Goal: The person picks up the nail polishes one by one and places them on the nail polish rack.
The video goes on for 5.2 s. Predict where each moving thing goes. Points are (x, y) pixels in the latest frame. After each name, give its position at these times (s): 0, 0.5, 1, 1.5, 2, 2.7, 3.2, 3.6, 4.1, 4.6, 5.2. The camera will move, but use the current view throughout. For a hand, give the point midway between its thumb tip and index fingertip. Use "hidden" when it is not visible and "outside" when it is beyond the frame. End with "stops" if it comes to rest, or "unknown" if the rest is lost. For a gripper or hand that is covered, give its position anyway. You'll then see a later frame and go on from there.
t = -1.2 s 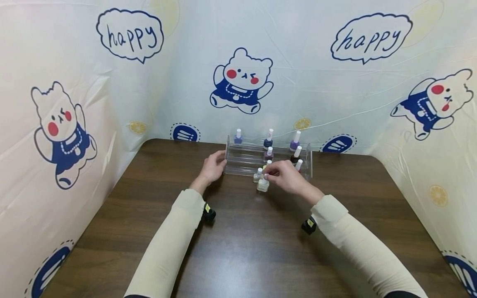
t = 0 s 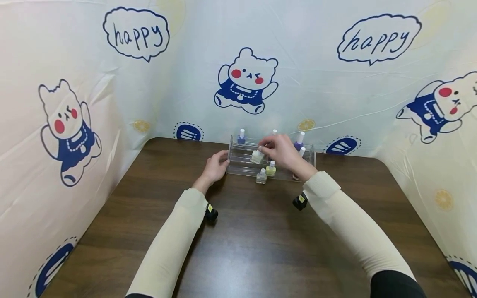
pale white nail polish bottle: (257, 156) (250, 151) (244, 149) (240, 152) stops
right hand: (251, 148) (243, 143) (237, 142) (233, 145) (231, 146) (235, 146) (247, 151) (250, 156) (252, 165) (253, 170) (252, 170)

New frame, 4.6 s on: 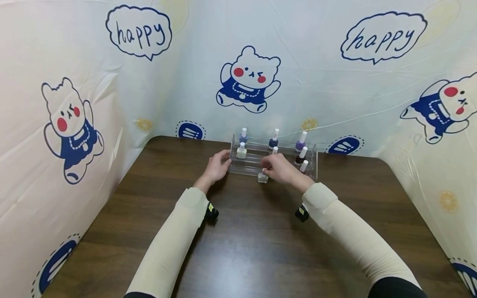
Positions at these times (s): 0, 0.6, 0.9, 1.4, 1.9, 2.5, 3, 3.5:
clear nail polish bottle: (263, 176) (260, 178) (256, 175) (251, 169) (247, 165) (244, 162) (241, 163) hidden
right hand: (255, 169) (254, 169) (250, 166) (245, 161) (241, 157) (236, 155) (233, 156) unknown

